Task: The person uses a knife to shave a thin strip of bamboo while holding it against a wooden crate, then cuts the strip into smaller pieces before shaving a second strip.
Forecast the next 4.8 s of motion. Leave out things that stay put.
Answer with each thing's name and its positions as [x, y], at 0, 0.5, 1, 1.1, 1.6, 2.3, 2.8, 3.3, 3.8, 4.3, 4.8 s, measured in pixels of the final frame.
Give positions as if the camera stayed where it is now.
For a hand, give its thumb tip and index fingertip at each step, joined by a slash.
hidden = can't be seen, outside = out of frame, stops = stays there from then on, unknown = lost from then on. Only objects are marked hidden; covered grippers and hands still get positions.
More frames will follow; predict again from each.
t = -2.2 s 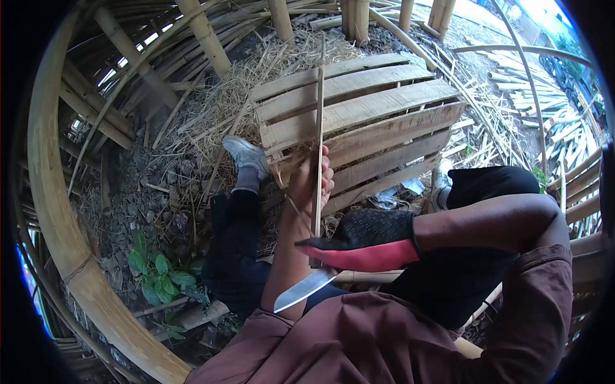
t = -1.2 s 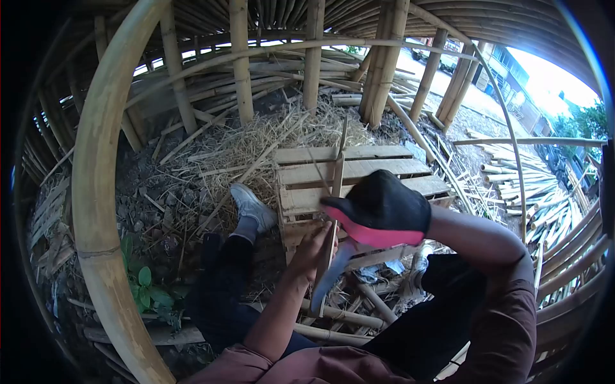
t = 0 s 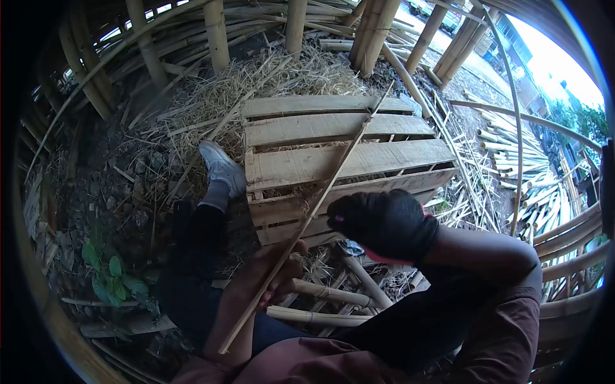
flat bamboo strip: [320, 200] [326, 206] [329, 204] [330, 204] [330, 203] [330, 203] [317, 210] [335, 151] [325, 148] [319, 158] [324, 201]
steel-bladed knife: [350, 155] [307, 260] [310, 267] [310, 266] [321, 252] [323, 225] [322, 181] [323, 170] [324, 160] [324, 151] [322, 194]
left hand: [284, 238]/[304, 248] [296, 263]/[322, 258] [306, 257]/[320, 276] [303, 254]/[318, 275] [311, 254]/[321, 273] [300, 253]/[314, 272] [182, 234]/[213, 198] [151, 287]/[206, 208] [188, 287]/[308, 264] [225, 319]/[243, 274] [239, 304]/[256, 273]
right hand: [340, 224]/[336, 209] [324, 261]/[331, 244] [329, 257]/[326, 245] [330, 252]/[327, 242] [338, 224]/[344, 220] [334, 224]/[329, 200] [348, 183]/[346, 168] [355, 145]/[357, 137] [344, 147]/[348, 139] [342, 154]/[345, 147] [347, 184]/[345, 177]

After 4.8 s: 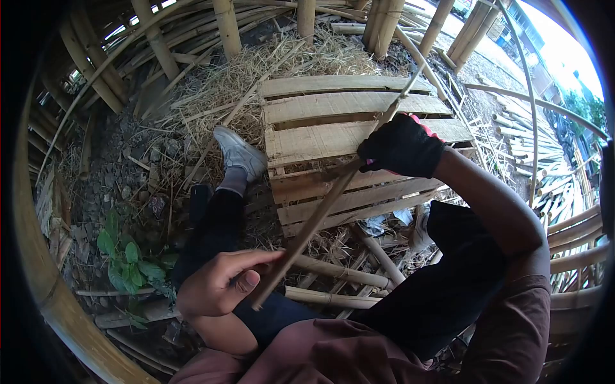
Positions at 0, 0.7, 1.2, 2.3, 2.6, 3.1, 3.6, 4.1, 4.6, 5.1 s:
flat bamboo strip: [346, 177] [334, 185] [333, 185] [342, 196] [347, 177] [342, 179] [361, 178] [378, 159] [392, 117] [387, 117]
steel-bladed knife: [344, 169] [370, 100] [366, 109] [350, 178] [346, 160] [345, 143] [389, 130] [408, 97] [416, 101] [419, 94]
left hand: [262, 279]/[278, 248] [306, 223]/[325, 226] [298, 216]/[318, 228] [305, 225]/[331, 239] [164, 240]/[177, 187] [286, 235]/[277, 225] [293, 233]/[283, 229] [311, 215]/[298, 221] [342, 137]/[333, 132] [342, 134]/[329, 139]
right hand: [369, 159]/[367, 152] [377, 106]/[386, 121] [377, 99]/[386, 121] [354, 161]/[369, 156] [353, 149]/[380, 147] [350, 138]/[378, 143] [404, 135]/[401, 134] [430, 101]/[428, 106] [429, 100]/[430, 116] [427, 93]/[426, 105]

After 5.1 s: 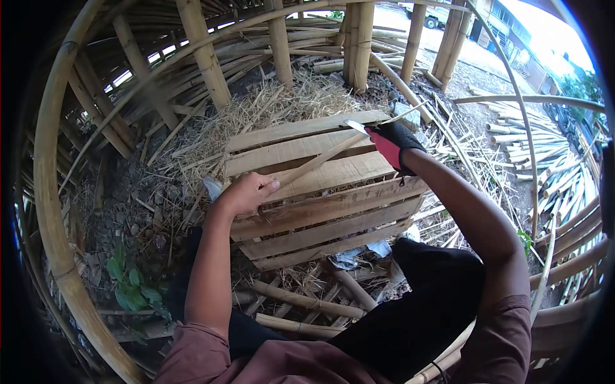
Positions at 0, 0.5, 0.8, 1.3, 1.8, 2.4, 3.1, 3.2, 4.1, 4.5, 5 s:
flat bamboo strip: [322, 158] [322, 160] [315, 163] [319, 165] [320, 166] [323, 167] [331, 167] [332, 166] [337, 167] [333, 168] [326, 179]
steel-bladed knife: [359, 128] [350, 138] [350, 135] [358, 137] [354, 139] [357, 144] [320, 167] [320, 167] [320, 168] [317, 166] [318, 160]
left hand: [277, 181]/[272, 186] [278, 184]/[274, 188] [280, 185]/[275, 186] [283, 188]/[279, 186] [287, 185]/[281, 186] [285, 187]/[277, 189] [268, 140]/[260, 159] [269, 116]/[260, 135] [244, 70]/[323, 74] [292, 172]/[285, 156] [272, 224]/[265, 204]
right hand: [364, 126]/[371, 137] [364, 122]/[374, 140] [359, 120]/[371, 141] [365, 124]/[378, 141] [359, 127]/[371, 143] [366, 133]/[377, 151] [331, 155]/[346, 173] [330, 156]/[346, 173] [331, 155]/[344, 170] [331, 156]/[344, 170] [330, 157]/[351, 173]

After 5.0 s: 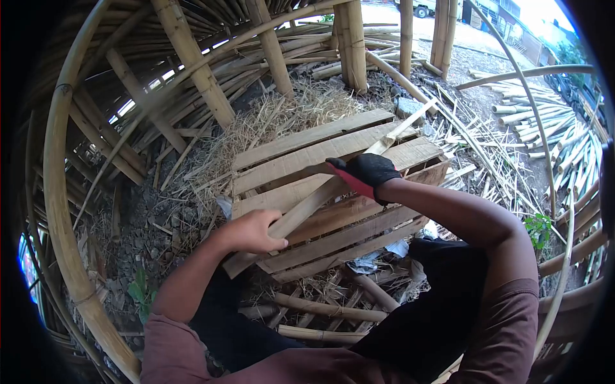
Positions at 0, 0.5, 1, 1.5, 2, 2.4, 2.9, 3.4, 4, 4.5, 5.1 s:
flat bamboo strip: [332, 187] [321, 197] [279, 204] [279, 214] [272, 223] [276, 221] [278, 219] [276, 225] [274, 225] [279, 224] [298, 227]
steel-bladed knife: [322, 169] [345, 108] [355, 168] [323, 188] [287, 210] [285, 229] [283, 234] [302, 200] [312, 177] [309, 193] [293, 202]
left hand: [283, 238]/[274, 218] [282, 255]/[287, 275] [250, 260]/[260, 272] [263, 263]/[274, 270] [258, 261]/[268, 279] [258, 265]/[267, 282] [258, 263]/[267, 280] [255, 263]/[264, 279] [254, 262]/[264, 278] [257, 265]/[265, 279] [245, 255]/[233, 237]
right hand: [333, 164]/[357, 177] [350, 120]/[352, 121] [372, 163]/[358, 156] [303, 229]/[303, 223] [296, 218]/[306, 211] [301, 224]/[300, 223] [300, 229]/[296, 224] [312, 201]/[315, 194] [323, 181]/[325, 174] [323, 188]/[322, 184] [315, 205]/[305, 191]

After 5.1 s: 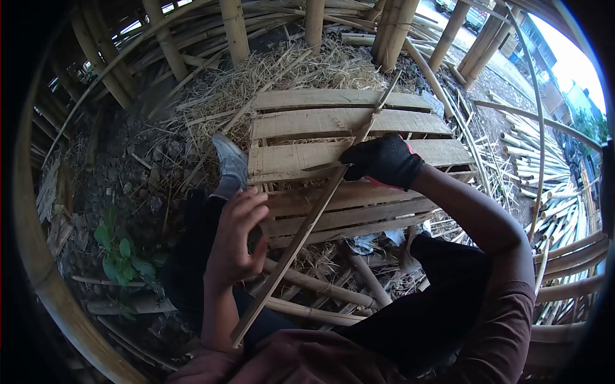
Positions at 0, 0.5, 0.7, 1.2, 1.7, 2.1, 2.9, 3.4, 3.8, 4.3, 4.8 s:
steel-bladed knife: [329, 165] [324, 169] [311, 206] [309, 212] [313, 198] [315, 202] [329, 167] [344, 155] [358, 133] [330, 178] [367, 125]
left hand: [270, 220]/[259, 195] [315, 289]/[293, 283] [308, 287]/[287, 283] [286, 278]/[275, 277] [287, 277]/[274, 275] [297, 277]/[278, 274] [285, 270]/[275, 271] unknown
right hand: [354, 174]/[345, 156] [337, 185]/[347, 170] [328, 211]/[347, 198] [333, 213]/[326, 201] [332, 204]/[330, 194] [340, 208]/[339, 201] [348, 173]/[351, 167] [358, 158]/[364, 153] [367, 132]/[379, 139] [350, 174]/[365, 176] [374, 125]/[391, 140]

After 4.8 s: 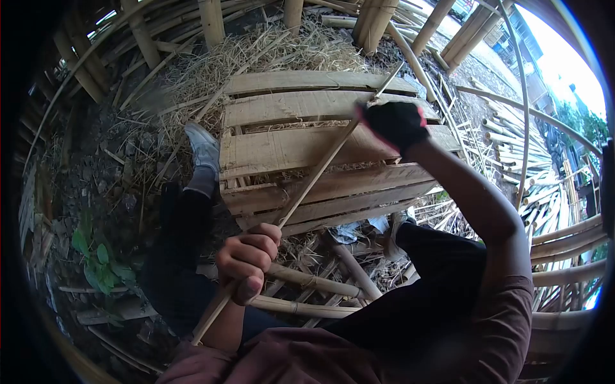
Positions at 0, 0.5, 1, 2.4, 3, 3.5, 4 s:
flat bamboo strip: [309, 182] [315, 177] [318, 181] [334, 182] [335, 188] [331, 188] [326, 184]
steel-bladed knife: [351, 108] [347, 113] [299, 212] [290, 218] [363, 123] [371, 115] [388, 100]
left hand: [264, 285]/[249, 278] [257, 278]/[247, 276] [241, 299]/[244, 289] [293, 306]/[270, 295] [302, 301]/[278, 291] [293, 304]/[270, 291] [274, 295]/[260, 290]
right hand: [359, 109]/[377, 125] [358, 109]/[372, 124] [320, 182]/[334, 178] [325, 224]/[329, 219] [371, 131]/[379, 132] [379, 119]/[393, 123] [393, 92]/[405, 109]

